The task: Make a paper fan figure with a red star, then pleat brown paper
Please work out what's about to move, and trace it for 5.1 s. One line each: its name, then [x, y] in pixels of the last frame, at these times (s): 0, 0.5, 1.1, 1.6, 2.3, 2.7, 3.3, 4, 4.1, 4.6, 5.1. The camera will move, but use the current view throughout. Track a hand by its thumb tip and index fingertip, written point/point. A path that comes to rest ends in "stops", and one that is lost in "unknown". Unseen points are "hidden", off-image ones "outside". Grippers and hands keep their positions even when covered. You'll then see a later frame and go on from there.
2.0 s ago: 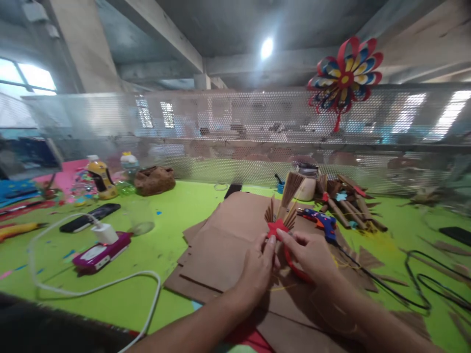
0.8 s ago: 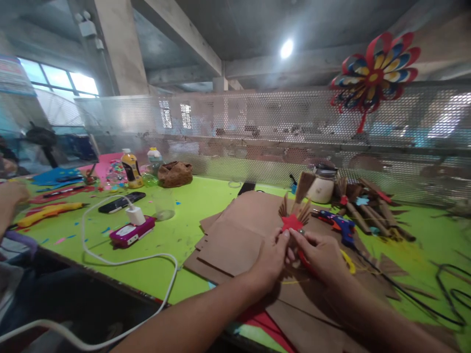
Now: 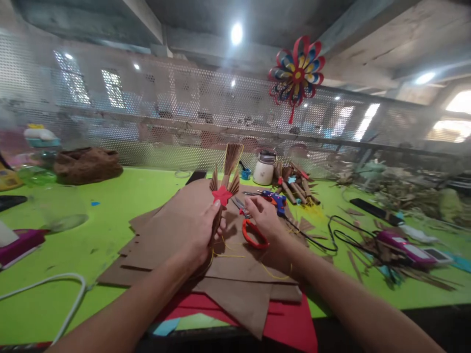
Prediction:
brown paper fan figure with red star and yellow string: [223, 192] [233, 199] [241, 200] [235, 198] [233, 203] [231, 200] [227, 187] [228, 198] [230, 198] [231, 202] [228, 203]
left hand: [222, 202]/[228, 211] [231, 211]/[234, 221] [241, 217]/[246, 221] [227, 212]/[238, 226] [232, 214]/[235, 227] [229, 210]/[235, 216] [227, 198]/[229, 205] [225, 205]/[228, 213] [225, 205]/[228, 214] [226, 208]/[230, 219] [227, 208]/[230, 223]
right hand: [248, 200]/[245, 205] [249, 202]/[244, 212] [243, 210]/[238, 219] [238, 213]/[236, 217] [245, 199]/[245, 213] [244, 198]/[243, 208] [234, 196]/[232, 202] [240, 204]/[236, 193] [238, 205]/[235, 194] [240, 206]/[236, 203] [239, 209]/[232, 203]

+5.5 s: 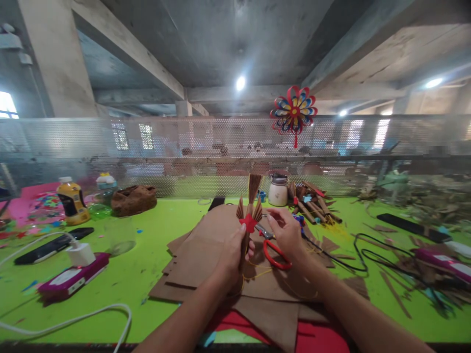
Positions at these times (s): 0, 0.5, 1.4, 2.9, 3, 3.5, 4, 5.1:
brown paper fan figure with red star and yellow string: [249, 220] [237, 213] [243, 219] [233, 210] [233, 211] [222, 205] [224, 206] [257, 226]
left hand: [247, 226]/[252, 239] [238, 221]/[239, 227] [239, 223]/[243, 236] [238, 221]/[244, 226] [237, 221]/[241, 223] [225, 216]/[227, 218] [228, 215]/[234, 217] [262, 236]/[258, 228]
right hand: [270, 217]/[266, 211] [283, 209]/[280, 209] [257, 223]/[257, 232] [242, 269]/[236, 249] [241, 266]/[237, 257] [241, 273]/[242, 289] [265, 237]/[260, 240] [265, 220]/[266, 221]

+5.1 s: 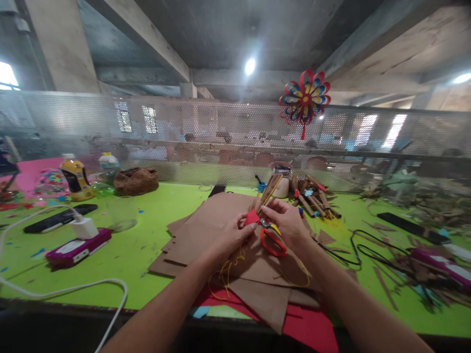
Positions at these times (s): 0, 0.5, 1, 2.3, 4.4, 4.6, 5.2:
brown paper fan figure with red star and yellow string: [255, 214] [251, 214] [246, 213] [237, 210] [237, 207] stops
left hand: [260, 224]/[256, 217] [253, 227]/[256, 228] [251, 223]/[249, 218] [247, 219]/[249, 220] [240, 220]/[243, 224] unknown
right hand: [263, 209]/[265, 211] [260, 209]/[263, 214] [256, 211]/[257, 215] [246, 228]/[241, 227] [244, 232]/[237, 229] [245, 233]/[237, 230] [245, 233]/[239, 226]

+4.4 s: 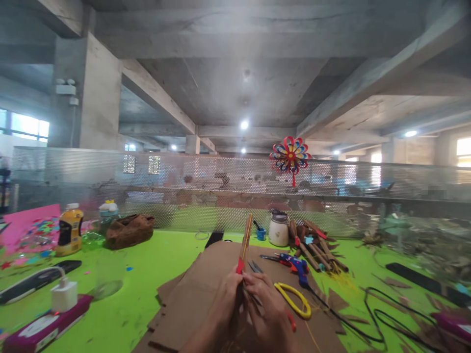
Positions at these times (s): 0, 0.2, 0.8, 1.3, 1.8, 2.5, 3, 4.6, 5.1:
brown paper fan figure with red star and yellow string: [241, 263] [242, 263] [242, 262] [242, 257] [241, 255] [253, 268] [258, 269] [253, 256] [252, 257]
right hand: [250, 296]/[242, 292] [251, 297]/[243, 294] [251, 298]/[244, 288] [259, 276]/[256, 267] [278, 258]/[278, 242] [267, 269]/[264, 258] [265, 264]/[263, 267] [254, 300]/[242, 277] [258, 302]/[241, 276]

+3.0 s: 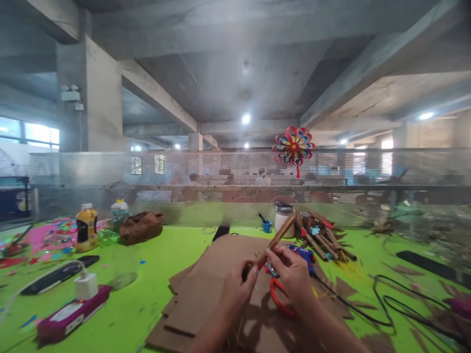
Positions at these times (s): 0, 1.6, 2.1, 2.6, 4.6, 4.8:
brown paper fan figure with red star and yellow string: [263, 259] [258, 246] [257, 248] [253, 249] [238, 242] [241, 242]
left hand: [257, 267]/[259, 268] [249, 263]/[258, 261] [250, 261]/[257, 259] [243, 253]/[253, 260] [244, 255]/[243, 256] [246, 256]/[244, 257]
right hand: [269, 254]/[268, 257] [260, 288]/[247, 266] [264, 289]/[247, 266] [266, 275]/[253, 259] [248, 295]/[252, 314] [248, 300]/[255, 320]

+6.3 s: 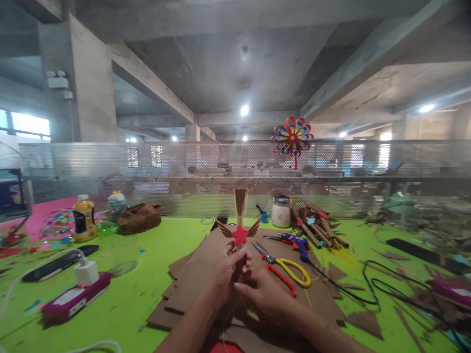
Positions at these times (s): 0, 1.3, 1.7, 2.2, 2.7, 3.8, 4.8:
brown paper fan figure with red star and yellow string: [240, 232] [260, 238] [261, 241] [259, 241] [255, 236] [264, 242] [261, 235]
left hand: [248, 249]/[243, 247] [260, 261]/[252, 251] [263, 260]/[256, 258] [263, 255]/[256, 263] [258, 252]/[253, 259] [254, 261]/[253, 254] [246, 256]/[249, 250]
right hand: [237, 288]/[238, 295] [284, 224]/[284, 224] [286, 223]/[286, 226] [286, 225]/[286, 229] [282, 229]/[279, 228] unknown

